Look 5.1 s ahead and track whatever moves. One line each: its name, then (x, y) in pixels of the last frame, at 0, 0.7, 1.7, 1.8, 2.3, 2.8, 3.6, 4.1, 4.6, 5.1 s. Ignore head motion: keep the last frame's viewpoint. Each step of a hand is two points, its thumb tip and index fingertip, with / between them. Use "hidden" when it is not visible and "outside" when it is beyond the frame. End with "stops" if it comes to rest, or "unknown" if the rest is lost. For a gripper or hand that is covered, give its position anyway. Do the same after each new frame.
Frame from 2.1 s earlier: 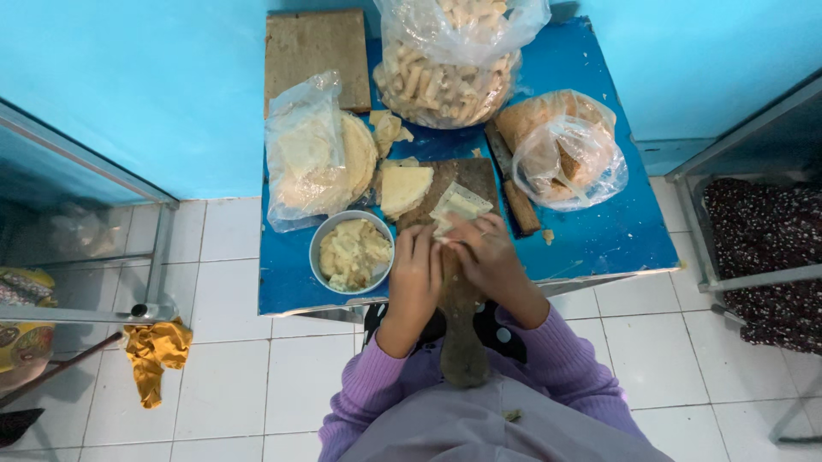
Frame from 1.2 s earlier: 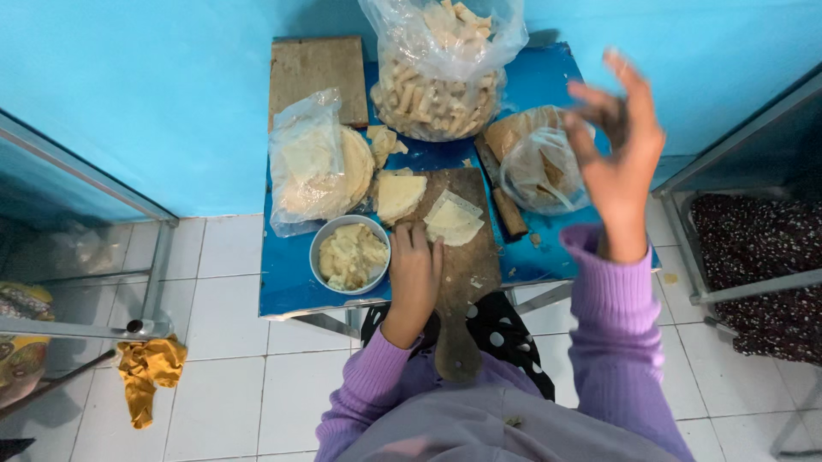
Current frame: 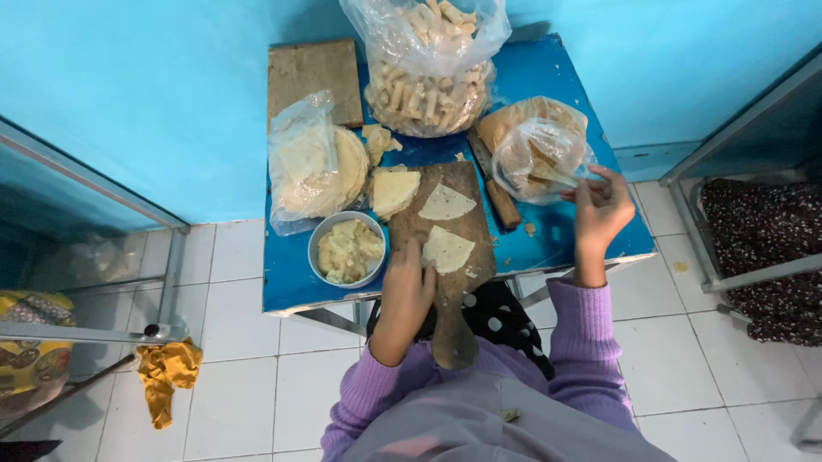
white plastic spoon: (563, 177) (471, 245) (547, 182) stops
left hand: (430, 265)/(424, 241) (429, 262)/(415, 228) (437, 261)/(438, 252) (438, 265)/(438, 255) (443, 267)/(444, 258) (445, 267)/(443, 257) (438, 259)/(438, 251) (438, 262)/(438, 255) (433, 248)/(435, 245) (433, 237)/(431, 228)
right hand: (581, 174)/(592, 162) (506, 245)/(508, 232) (561, 208)/(568, 183) (525, 225)/(534, 201) (465, 254)/(475, 216) (456, 271)/(452, 238) (456, 257)/(450, 228) (454, 257)/(446, 226) (448, 254)/(441, 228) (446, 241)/(437, 216)

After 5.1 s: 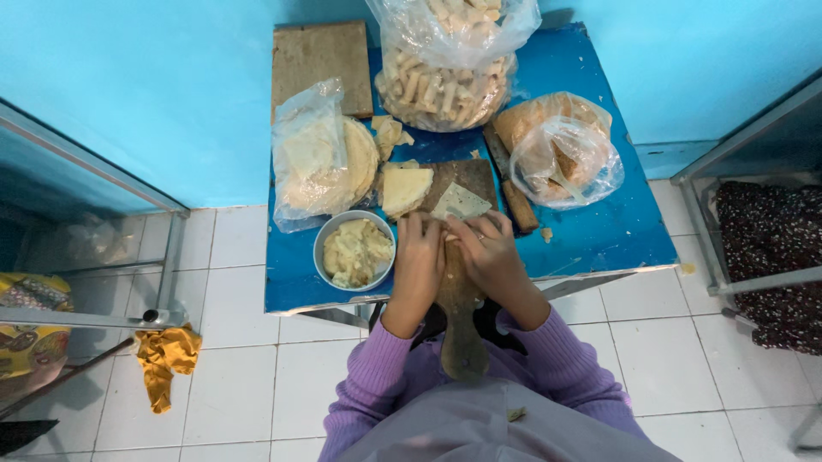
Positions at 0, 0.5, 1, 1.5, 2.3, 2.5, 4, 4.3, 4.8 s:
triangular pastry wrapper: (447, 235) (452, 233) (499, 228) outside hidden hidden hidden hidden hidden
white plastic spoon: (565, 185) (565, 185) (565, 185) (565, 185) (565, 185) (567, 178) (480, 203) (581, 191) (567, 184)
left hand: (441, 236)/(440, 226) (450, 244)/(437, 211) (451, 234)/(446, 214) (448, 220)/(433, 212) (440, 213)/(433, 198) (443, 215)/(438, 196) (440, 198)/(434, 186) (440, 198)/(443, 191) (450, 206)/(449, 200)
right hand: (455, 240)/(447, 215) (465, 236)/(467, 198) (506, 229)/(495, 195) (572, 141)/(601, 103) (580, 181)/(593, 160) (571, 179)/(581, 162) (506, 214)/(505, 208) (607, 203)/(626, 196) (482, 208)/(493, 179)

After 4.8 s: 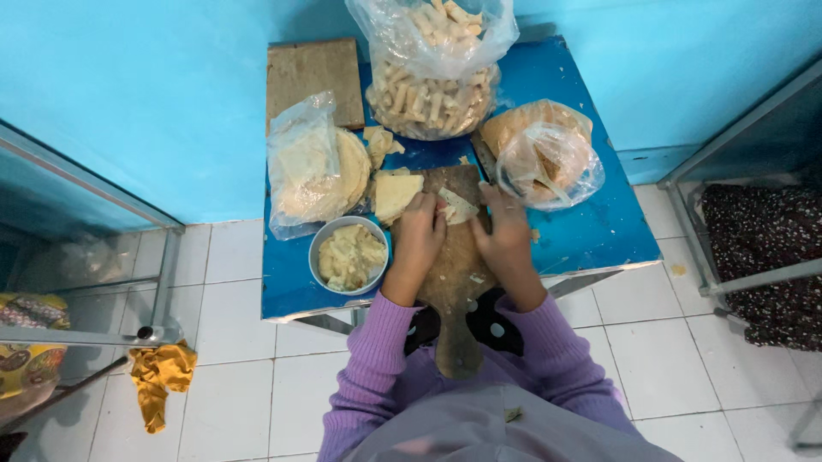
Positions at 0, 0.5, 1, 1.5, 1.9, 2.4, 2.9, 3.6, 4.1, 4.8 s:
speckled triangular pastry wrapper: (456, 207) (453, 202) (447, 197) (446, 197) (447, 198) (446, 196) (444, 194) (442, 193) (439, 186) (473, 193)
left hand: (442, 213)/(440, 206) (443, 213)/(447, 207) (441, 214)/(444, 208) (445, 209)/(445, 203) (439, 198)/(440, 190) (436, 208)/(441, 202) (436, 195)/(438, 184) (437, 193)/(439, 184) (431, 193)/(431, 169) (461, 214)/(439, 180)
right hand: (473, 213)/(483, 184) (466, 208)/(468, 170) (461, 221)/(453, 180) (456, 218)/(449, 173) (453, 201)/(442, 172) (452, 207)/(441, 172) (450, 201)/(438, 171) (449, 194)/(437, 165) (450, 191)/(433, 159) (482, 194)/(464, 151)

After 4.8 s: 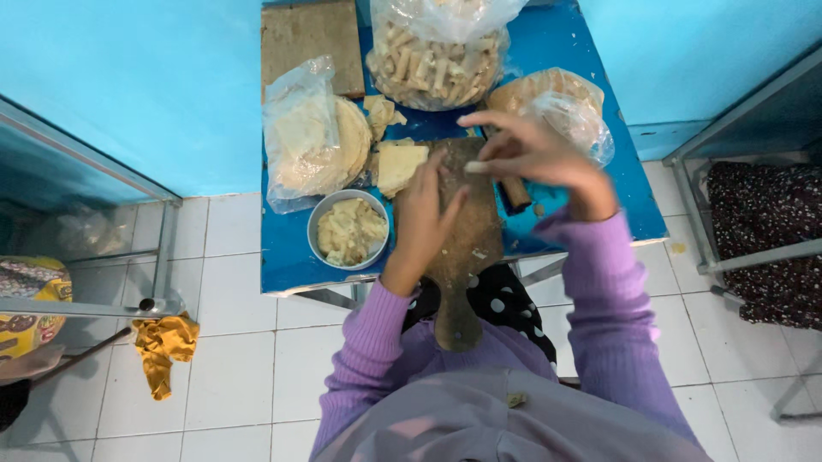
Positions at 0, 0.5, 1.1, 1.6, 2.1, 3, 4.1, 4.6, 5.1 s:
small stack of pastry wrappers: (399, 166) (399, 166) (392, 168) (429, 189) (411, 254) (372, 263) (408, 258) (415, 248) (425, 258)
thin pastry wrapper: hidden hidden hidden hidden hidden (432, 268) (447, 184) stops
left hand: (463, 189)/(442, 153) (489, 273)/(482, 248) (491, 279)/(487, 258) (427, 230)/(425, 204) (402, 265)/(407, 247) (365, 277)/(369, 253) (399, 271)/(406, 253) (405, 271)/(424, 254) (414, 265)/(427, 254)
right hand: (486, 168)/(468, 123) (440, 111)/(438, 95) (403, 162)/(383, 131) (447, 199)/(449, 180) (456, 241)/(463, 206) (446, 272)/(447, 218) (460, 180)/(444, 122) (433, 266)/(430, 237) (491, 199)/(495, 167)

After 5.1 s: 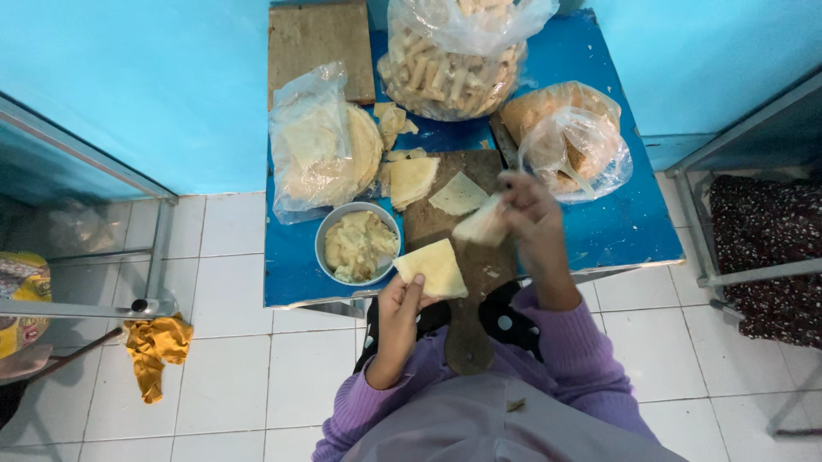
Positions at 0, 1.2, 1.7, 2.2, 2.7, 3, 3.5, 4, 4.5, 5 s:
thin pastry wrapper: (483, 225) (457, 214) (460, 213) (466, 212) stops
thin pastry wrapper: hidden hidden hidden hidden hidden hidden hidden hidden (455, 255) (504, 205)
left hand: (418, 277)/(432, 265) (415, 277)/(426, 262) (414, 276)/(425, 261) (414, 277)/(426, 263) (421, 284)/(432, 264) (426, 283)/(436, 264) (430, 285)/(441, 273) (427, 285)/(436, 279) (416, 282)/(425, 290) (411, 281)/(423, 274)
right hand: (500, 211)/(505, 179) (474, 218)/(478, 197) (491, 200)/(484, 165) (487, 212)/(493, 176) (441, 286)/(447, 251) (446, 281)/(445, 250) (444, 287)/(443, 253) (438, 289)/(446, 250) (463, 264)/(468, 227) (503, 204)/(520, 181)

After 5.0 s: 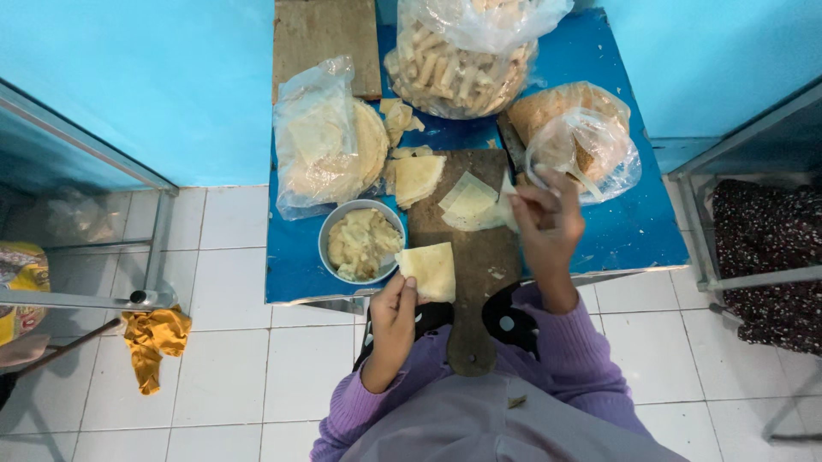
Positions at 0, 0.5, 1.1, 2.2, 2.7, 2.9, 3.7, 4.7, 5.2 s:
thin pastry wrapper: (509, 205) (470, 210) (473, 218) stops
thin pastry wrapper: hidden hidden hidden hidden (506, 232) (481, 215) (479, 230) stops
left hand: (413, 280)/(425, 273) (413, 280)/(425, 271) (424, 283)/(441, 280) (440, 288)/(434, 284) (407, 278)/(415, 269) (408, 277)/(415, 269) (409, 280)/(416, 269) (420, 283)/(435, 269) (423, 282)/(433, 275)
right hand: (508, 204)/(526, 182) (480, 228)/(480, 204) (440, 289)/(453, 253) (449, 285)/(456, 242) (524, 223)/(536, 198) (502, 217)/(508, 204) (509, 220)/(518, 197) (440, 292)/(449, 265) (438, 286)/(445, 262)

